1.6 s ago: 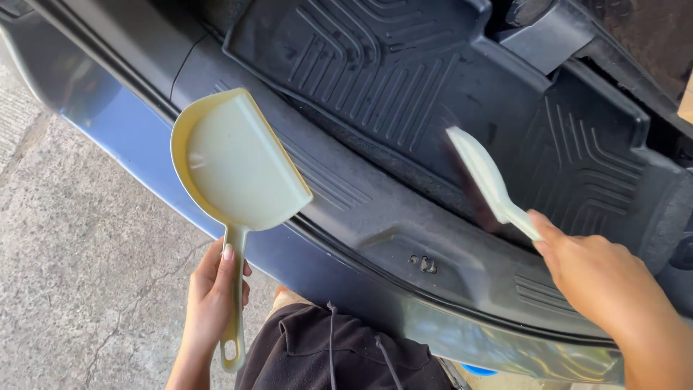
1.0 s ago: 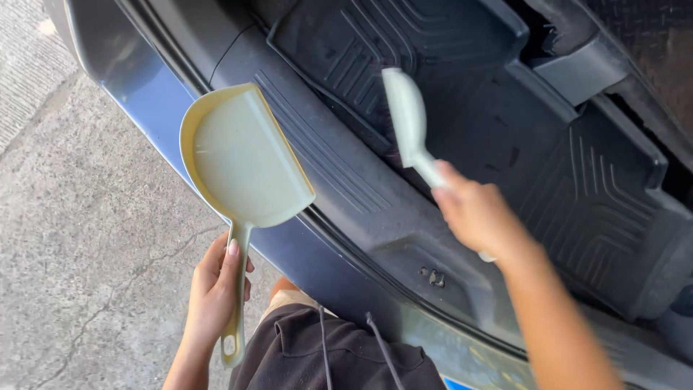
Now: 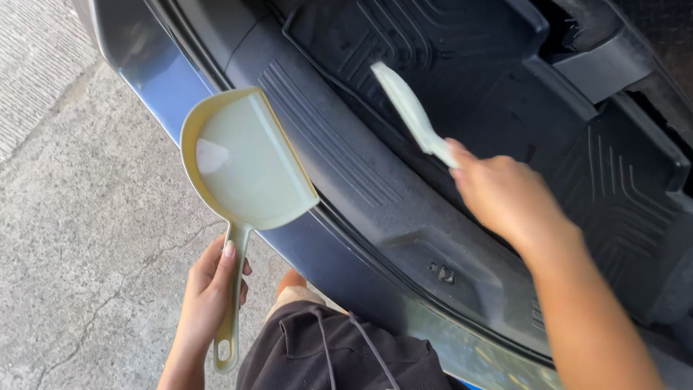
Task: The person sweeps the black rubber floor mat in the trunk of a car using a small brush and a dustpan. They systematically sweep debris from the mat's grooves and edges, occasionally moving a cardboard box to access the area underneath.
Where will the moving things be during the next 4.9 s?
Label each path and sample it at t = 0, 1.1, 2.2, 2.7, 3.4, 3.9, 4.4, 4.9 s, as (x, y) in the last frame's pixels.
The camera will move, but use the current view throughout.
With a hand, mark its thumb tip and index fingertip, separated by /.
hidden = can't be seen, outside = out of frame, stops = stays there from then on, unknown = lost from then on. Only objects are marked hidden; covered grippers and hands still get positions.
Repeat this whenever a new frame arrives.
pale green dustpan: (247, 177) (231, 186) (274, 175) (352, 199) (377, 201) (390, 193) (422, 201) (464, 226)
small hand brush with dark bristles: (416, 121) (277, 110) (374, 193) (442, 244) (474, 314) (483, 319) (491, 330) outside
left hand: (231, 245)/(246, 261) (222, 255)/(240, 249) (255, 249)/(268, 240) (317, 255)/(328, 254) (334, 254)/(341, 254) (347, 242)/(333, 270) (375, 247)/(363, 270) (415, 267)/(401, 289)
right hand: (461, 179)/(454, 146) (332, 180)/(312, 138) (429, 272)/(416, 227) (464, 335)/(462, 289) outside/(499, 376) outside/(503, 381) outside outside

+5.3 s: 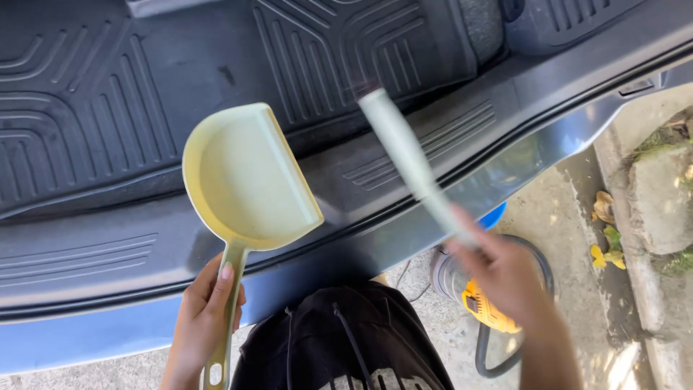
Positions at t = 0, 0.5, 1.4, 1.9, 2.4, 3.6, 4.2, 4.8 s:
pale green dustpan: (248, 195) (294, 178) (313, 157) (307, 162) (318, 171) (310, 177) (311, 180) (315, 171)
small hand brush with dark bristles: (409, 160) (408, 174) (428, 55) (396, 78) (376, 127) (517, 55) (523, 19) (344, 135)
left hand: (228, 267)/(248, 255) (278, 243)/(292, 257) (306, 217)/(315, 206) (302, 225)/(310, 215) (310, 230)/(316, 219) (304, 233)/(320, 241) (305, 237)/(319, 254) (313, 223)/(329, 236)
right hand: (454, 252)/(458, 211) (462, 247)/(452, 212) (486, 120)/(472, 93) (424, 134)/(423, 119) (450, 183)/(430, 155) (535, 119)/(523, 121) (533, 70)/(543, 55) (388, 183)/(382, 161)

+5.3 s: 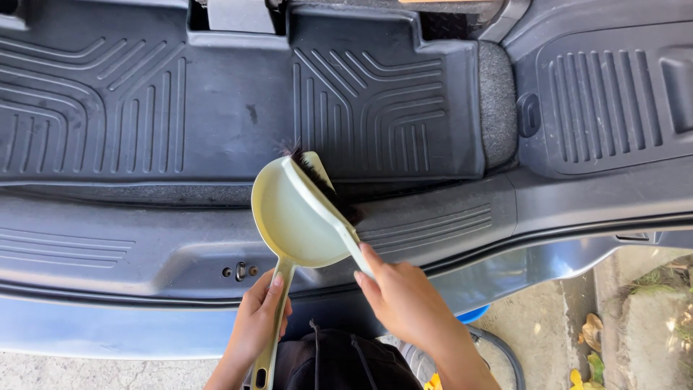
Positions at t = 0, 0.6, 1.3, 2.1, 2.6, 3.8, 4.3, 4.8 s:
pale green dustpan: (297, 224) (288, 222) (282, 216) (281, 203) (283, 199) stops
small hand brush with dark bristles: (327, 206) (400, 181) (462, 136) (440, 98) (423, 87) (337, 86) (378, 120) (388, 159)
left hand: (279, 275)/(294, 291) (271, 277)/(290, 276) (267, 271)/(286, 274) (268, 257)/(287, 251) (270, 253)/(288, 252) (271, 247)/(289, 244) stops
right hand: (359, 279)/(363, 245) (451, 270)/(443, 229) (494, 191)/(491, 169) (455, 139)/(452, 129) (425, 117)/(438, 105) (358, 130)/(358, 118) (432, 187)/(428, 160) (397, 212)/(404, 200)

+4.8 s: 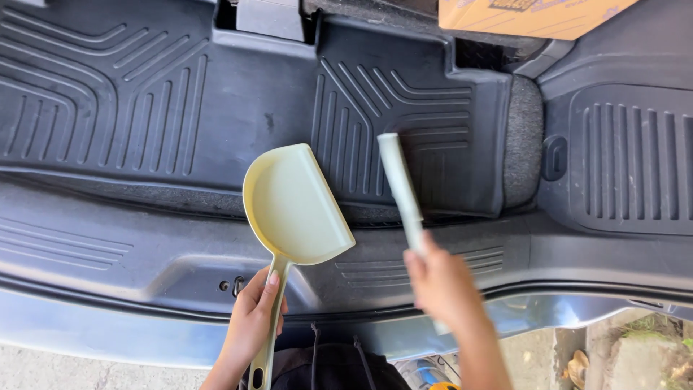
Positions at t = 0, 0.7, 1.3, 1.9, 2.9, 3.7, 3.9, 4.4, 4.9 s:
pale green dustpan: (292, 218) (307, 226) (309, 230) (324, 232) (311, 241) (311, 235) (315, 238) (317, 248) (321, 250)
small hand brush with dark bristles: (405, 195) (439, 217) (410, 224) (431, 241) (351, 230) (295, 271) (306, 270) (445, 270) (472, 279)
left hand: (275, 274)/(293, 270) (273, 276)/(284, 304) (273, 281)/(304, 292) (274, 283)/(311, 277) (266, 287)/(297, 287) (262, 281)/(279, 319) (262, 286)/(285, 317) (268, 295)/(297, 313) (272, 297)/(305, 300)
right hand: (408, 254)/(416, 238) (441, 287)/(437, 269) (409, 314)/(421, 275) (412, 328)/(432, 295) (353, 305)/(363, 271) (320, 385)/(318, 340) outside/(339, 346) (430, 378)/(448, 337) (457, 379)/(476, 345)

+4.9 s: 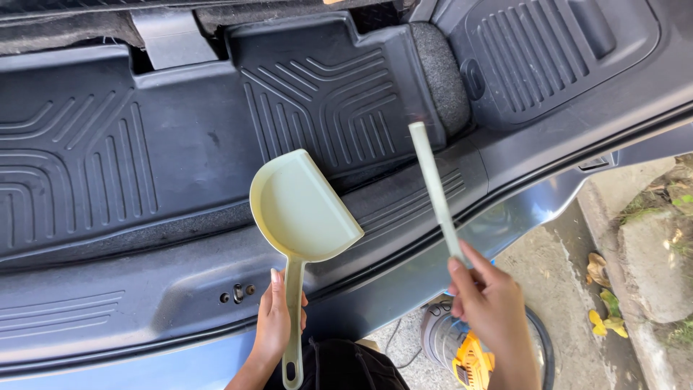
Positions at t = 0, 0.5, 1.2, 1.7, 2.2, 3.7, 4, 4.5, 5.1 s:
pale green dustpan: (302, 219) (305, 215) (315, 217) (319, 219) (329, 217) (202, 239) (133, 252) (120, 222) (115, 208)
small hand brush with dark bristles: (433, 186) (305, 248) (381, 226) (349, 202) (325, 207) (346, 110) (333, 113) (269, 74) (206, 118)
left hand: (273, 271)/(307, 269) (276, 271)/(307, 288) (285, 270)/(317, 287) (307, 270)/(333, 265) (312, 270)/(339, 281) (210, 299)/(223, 285) (150, 305)/(171, 298) (128, 275)/(147, 272) (118, 263)/(144, 257)
right hand: (451, 270)/(460, 240) (373, 332)/(358, 302) (419, 314)/(408, 282) (362, 289)/(367, 256) (332, 297)/(333, 262) (402, 184)/(408, 149) (338, 161)/(349, 160) (307, 131)/(305, 135) (253, 177)/(259, 151)

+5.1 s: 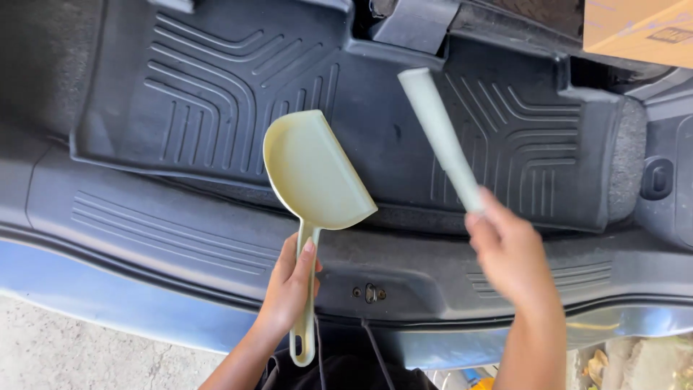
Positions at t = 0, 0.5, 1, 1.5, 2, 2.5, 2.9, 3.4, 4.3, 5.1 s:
pale green dustpan: (315, 184) (321, 186) (334, 195) (328, 198) (322, 189) (328, 189) (326, 191) (342, 188) (356, 148) (356, 147)
small hand brush with dark bristles: (442, 135) (335, 177) (344, 194) (329, 194) (321, 186) (326, 186) (324, 188) (339, 183) (354, 143) (354, 143)
left hand: (310, 243)/(317, 239) (322, 241)/(340, 241) (343, 252)/(351, 261) (332, 254)/(346, 251) (327, 247)/(339, 256) (330, 247)/(342, 253) (330, 248)/(340, 258) (339, 246)/(347, 257) (340, 223)/(350, 226) (340, 221)/(347, 223)
right hand: (475, 219)/(475, 189) (345, 276)/(354, 238) (344, 316)/(360, 270) (328, 318)/(342, 276) (329, 313)/(345, 260) (332, 304)/(329, 293) (332, 304)/(329, 302) (335, 297)/(330, 309) (507, 335)/(483, 301) (462, 314)/(444, 298)

